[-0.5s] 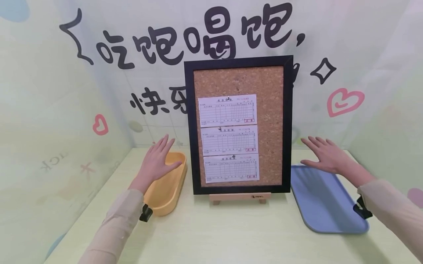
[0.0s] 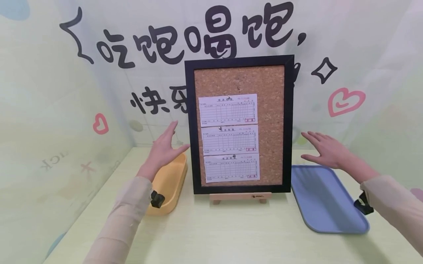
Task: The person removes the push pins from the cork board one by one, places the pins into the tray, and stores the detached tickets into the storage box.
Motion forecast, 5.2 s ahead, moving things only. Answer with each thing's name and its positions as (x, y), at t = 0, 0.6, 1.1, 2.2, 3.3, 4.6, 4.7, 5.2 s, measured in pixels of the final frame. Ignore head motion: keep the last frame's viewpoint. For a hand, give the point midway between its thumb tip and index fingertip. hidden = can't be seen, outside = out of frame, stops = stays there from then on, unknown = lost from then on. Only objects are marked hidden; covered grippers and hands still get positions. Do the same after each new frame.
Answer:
left hand: (178, 132) (188, 119) (190, 111) stops
right hand: (296, 146) (296, 134) (291, 118) (241, 99) (225, 97) stops

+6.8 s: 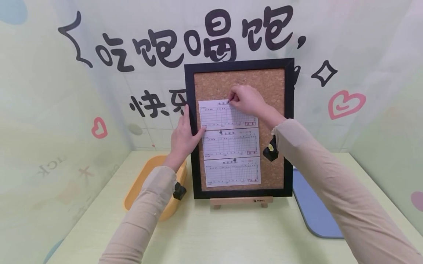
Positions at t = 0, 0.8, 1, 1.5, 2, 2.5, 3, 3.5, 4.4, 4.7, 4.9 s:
small metal push pin: (229, 100) (229, 101) (229, 101) (229, 101) (232, 102) (239, 107) (241, 111) (241, 113) stops
left hand: (190, 116) (190, 116) (190, 116) (190, 116) (190, 116) (190, 116) (188, 112) (193, 104) (198, 108) stops
right hand: (225, 101) (224, 101) (224, 101) (225, 101) (226, 104) (233, 109) (235, 113) stops

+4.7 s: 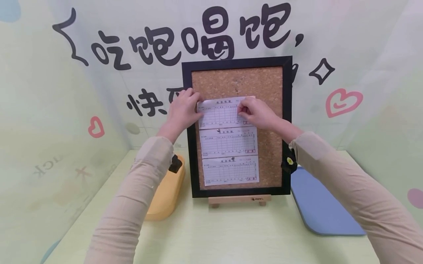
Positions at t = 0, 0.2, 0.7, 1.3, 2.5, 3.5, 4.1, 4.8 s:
white paper ticket: (227, 112) (228, 112) (227, 112) (227, 112) (214, 110) (184, 132) (159, 151) (154, 173)
small metal push pin: (239, 113) (239, 113) (239, 113) (242, 115) (262, 137) (284, 152) (298, 160) (305, 173)
left hand: (196, 107) (196, 106) (196, 103) (194, 102) (179, 100) (147, 128) (123, 150) (123, 174)
right hand: (233, 114) (234, 114) (234, 114) (237, 117) (256, 137) (278, 153) (291, 160) (298, 173)

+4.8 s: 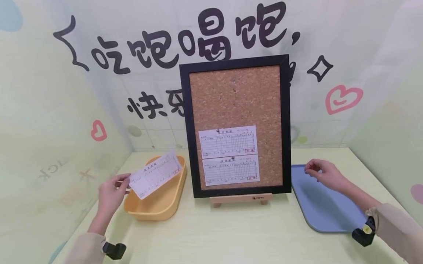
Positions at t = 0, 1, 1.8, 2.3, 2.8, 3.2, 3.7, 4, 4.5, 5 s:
white paper ticket: (155, 175) (165, 187) (161, 188) (163, 191) (165, 194) stops
small metal push pin: (306, 171) (312, 187) (313, 191) (313, 195) stops
left hand: (125, 177) (140, 191) (139, 195) (145, 196) (144, 196) (153, 185) (175, 163) (179, 149) (187, 142) (190, 141)
right hand: (299, 171) (306, 186) (307, 191) (307, 196) (308, 195) (307, 190) (296, 174) (290, 173) (287, 163) (270, 153)

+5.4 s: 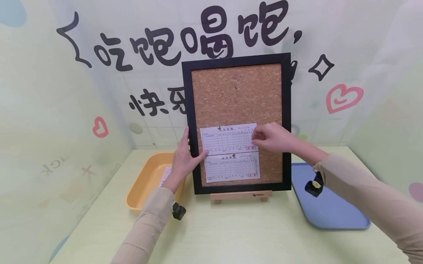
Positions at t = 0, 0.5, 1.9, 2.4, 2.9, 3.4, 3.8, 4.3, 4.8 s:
right hand: (246, 143) (227, 131) (214, 127) stops

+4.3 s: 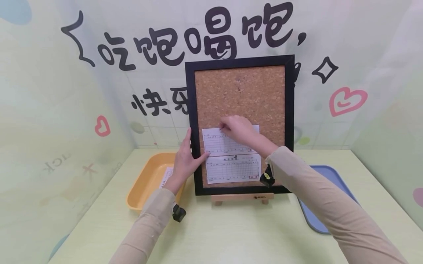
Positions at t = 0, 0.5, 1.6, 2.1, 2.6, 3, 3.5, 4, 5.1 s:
small metal push pin: (221, 129) (222, 129) (239, 131) (244, 135) (246, 138) (245, 138) (245, 138) (245, 138) (246, 141)
left hand: (194, 140) (194, 140) (194, 140) (194, 140) (193, 140) (190, 136) (197, 133) stops
right hand: (215, 130) (216, 129) (233, 132) (238, 137) (240, 140) (240, 140) (240, 140) (240, 140) (241, 144)

